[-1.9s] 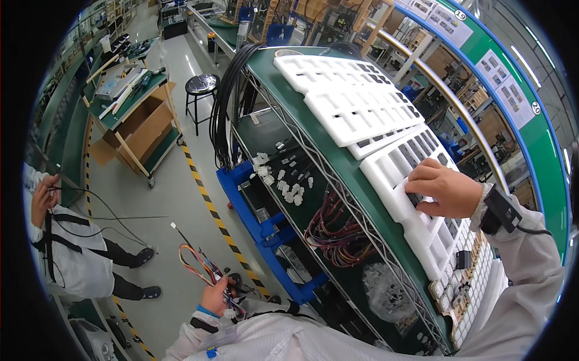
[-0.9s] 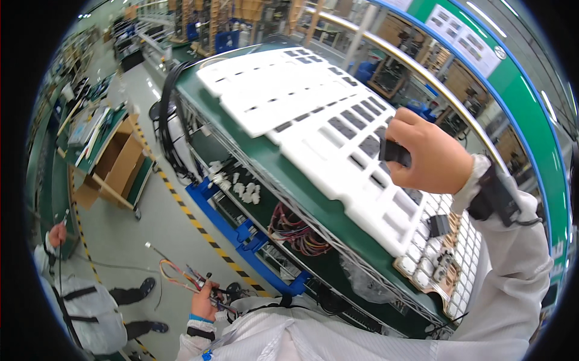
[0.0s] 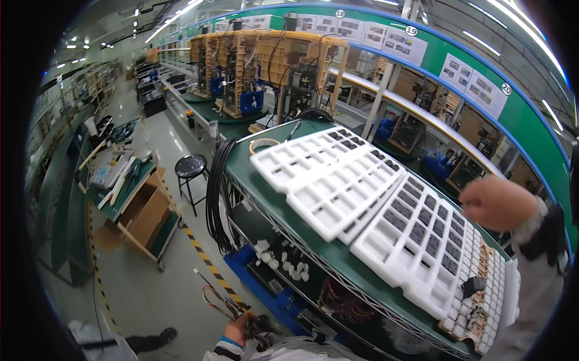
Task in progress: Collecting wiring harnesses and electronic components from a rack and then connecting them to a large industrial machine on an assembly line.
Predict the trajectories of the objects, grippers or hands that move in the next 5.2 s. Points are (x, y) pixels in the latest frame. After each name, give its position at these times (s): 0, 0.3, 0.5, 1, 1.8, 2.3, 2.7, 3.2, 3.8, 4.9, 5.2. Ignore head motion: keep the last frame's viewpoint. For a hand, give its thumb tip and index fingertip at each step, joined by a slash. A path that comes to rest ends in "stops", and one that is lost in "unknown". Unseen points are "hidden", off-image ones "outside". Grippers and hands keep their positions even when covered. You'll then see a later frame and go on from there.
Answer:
multicolored wire harness bundle: (230, 309) (212, 285) (197, 291) (198, 282) (200, 278) (191, 277) (209, 284) (210, 283) (202, 283) (204, 279) (207, 282)
black branched wire harness: (258, 329) (236, 307) (221, 314) (220, 300) (220, 296) (208, 300) hidden hidden hidden hidden hidden
black plastic components: hidden hidden hidden hidden hidden hidden (507, 264) (465, 287) (472, 282) (488, 273) (510, 281)
left hand: (245, 313)/(252, 318) (221, 294)/(227, 299) (209, 295)/(216, 300) (208, 283)/(213, 288) (211, 279)/(217, 284) (200, 278)/(207, 284) (206, 276)/(212, 285) (214, 284)/(218, 289) (208, 282)/(215, 288) (213, 279)/(217, 286) (216, 279)/(220, 289)
right hand: (467, 213)/(467, 208) (359, 146)/(365, 148) (350, 142)/(360, 144) (352, 140)/(362, 139) (353, 139)/(361, 140) (353, 116)/(353, 121) (495, 268)/(497, 265) (473, 277)/(470, 270) (462, 288)/(469, 267) (478, 272)/(482, 268) (524, 272)/(514, 270)

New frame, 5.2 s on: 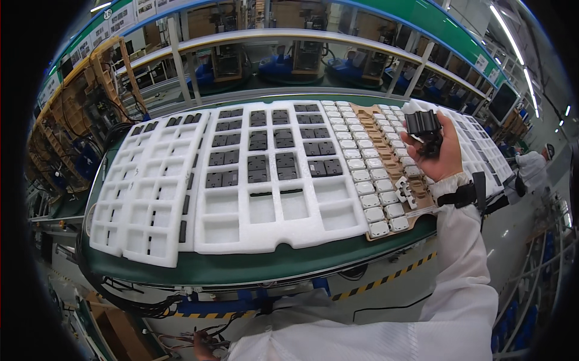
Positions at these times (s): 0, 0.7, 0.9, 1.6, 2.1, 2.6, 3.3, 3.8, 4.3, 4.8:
multicolored wire harness bundle: (194, 340) (194, 334) (194, 332) (198, 333) (202, 336) outside outside (82, 325) (54, 273) (51, 248)
black branched wire harness: hidden (218, 337) (219, 336) (221, 337) (222, 345) (223, 356) outside (91, 316) (59, 261) (58, 240)
black plastic components: (423, 128) (432, 180) (429, 191) (435, 186) (417, 202) (265, 331) (126, 345) (74, 289) (73, 223) (88, 195)
white plastic components: (404, 191) (404, 191) (404, 191) (413, 182) (388, 193) (238, 359) (113, 357) (62, 290) (64, 224) (81, 195)
left hand: (194, 332)/(205, 334) (195, 328)/(205, 329) (194, 328)/(205, 329) (197, 324)/(203, 327) (196, 329)/(206, 330) (194, 359)/(203, 355) outside (82, 319)/(86, 318) (54, 269)/(57, 268) (51, 244)/(53, 244)
right hand: (435, 111)/(419, 115) (434, 182)/(409, 163) (430, 194)/(399, 177) (437, 183)/(414, 173) (434, 188)/(399, 164) (245, 347)/(227, 344) (105, 348)/(105, 348) (58, 280)/(58, 283) (61, 217)/(61, 216) (77, 187)/(79, 188)

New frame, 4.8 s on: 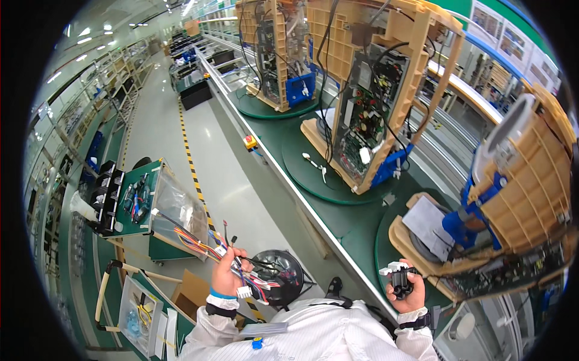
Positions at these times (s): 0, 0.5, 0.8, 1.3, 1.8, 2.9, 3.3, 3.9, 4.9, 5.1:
multicolored wire harness bundle: (222, 255) (222, 162) (222, 143) (203, 151) (201, 159) (205, 171) (204, 171) (213, 164) (225, 122) (232, 116)
black branched wire harness: (261, 266) (252, 182) (249, 153) (221, 154) (218, 160) (214, 169) (215, 169) (228, 168) (242, 142) (246, 137)
black plastic components: (401, 282) (375, 219) (331, 177) (276, 134) (266, 118) (255, 108) stops
white plastic components: (393, 269) (366, 213) (325, 175) (275, 135) (267, 120) hidden hidden (269, 110) stops
large tan machine with circuit boards: (380, 95) (380, 95) (380, 95) (380, 95) (380, 95) (380, 95) (380, 95) (380, 95) (394, 96) (405, 99)
left hand: (229, 249)/(236, 254) (230, 157)/(236, 163) (230, 142)/(235, 147) (208, 151)/(211, 155) (206, 158)/(209, 162) (211, 169)/(215, 174) (211, 169)/(215, 176) (216, 162)/(218, 169) (229, 123)/(230, 128) (236, 117)/(238, 122)
right hand: (412, 274)/(403, 261) (380, 213)/(370, 206) (336, 173)/(330, 170) (279, 131)/(278, 132) (268, 115)/(268, 118) (256, 111)/(258, 102) (258, 114)/(258, 103) (281, 165)/(283, 163) (366, 198)/(370, 192) (333, 195)/(336, 194)

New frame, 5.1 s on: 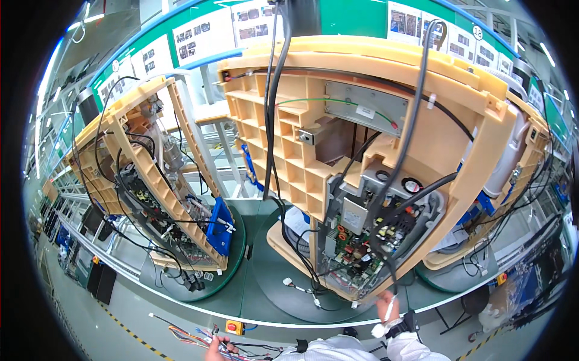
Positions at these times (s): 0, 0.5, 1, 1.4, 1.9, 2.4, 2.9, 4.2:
multicolored wire harness bundle: (208, 341) (193, 337) (173, 333) (167, 336) (194, 299) (226, 223) (252, 265) (214, 300)
black branched wire harness: (252, 347) (232, 356) (210, 342) (245, 326) (340, 345) (326, 358) (298, 346) (304, 353)
large tan machine with circuit boards: (371, 167) (358, 180) (322, 204) stops
left hand: (213, 339)/(222, 341) (203, 336)/(210, 339) (193, 335)/(201, 338) (183, 337)/(192, 341) (216, 302)/(219, 306) (244, 224)/(247, 234) (264, 268)/(265, 273) (210, 311)/(208, 309)
right hand: (378, 300)/(376, 296) (374, 285)/(374, 281) (296, 338)/(288, 329) (258, 340)/(260, 339) (346, 355)/(351, 360) outside outside outside

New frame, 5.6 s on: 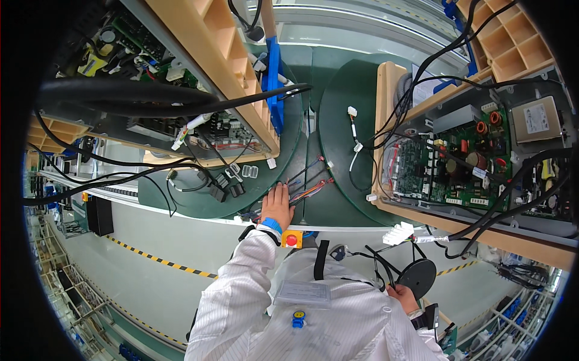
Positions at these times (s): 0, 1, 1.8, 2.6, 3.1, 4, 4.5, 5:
multicolored wire harness bundle: (294, 196) (299, 208) (299, 208) (299, 208) hidden hidden hidden hidden
black branched wire harness: (384, 265) (411, 267) (472, 282) hidden hidden hidden hidden hidden
left hand: (292, 208)/(284, 185) (313, 227)/(310, 215) (482, 304)/(486, 297) unknown
right hand: (387, 288)/(391, 297) (414, 282)/(412, 286) (484, 320)/(504, 309) unknown

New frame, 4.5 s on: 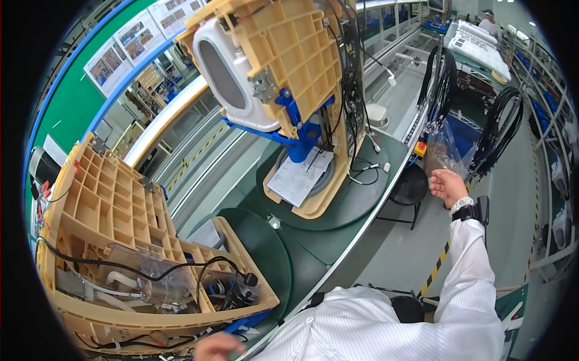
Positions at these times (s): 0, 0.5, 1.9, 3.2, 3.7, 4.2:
thin black cable: hidden hidden hidden (419, 88) (435, 146) (415, 164)
left hand: (221, 357)/(235, 345) (291, 284)/(295, 283) (409, 162)/(408, 165) (408, 83)/(414, 90) (399, 116)/(398, 117) (393, 137)/(399, 139)
right hand: (438, 172)/(435, 173) (453, 248)/(451, 250) (454, 55)/(454, 56) (424, 95)/(423, 89) (457, 154)/(450, 156) (529, 103)/(529, 101)

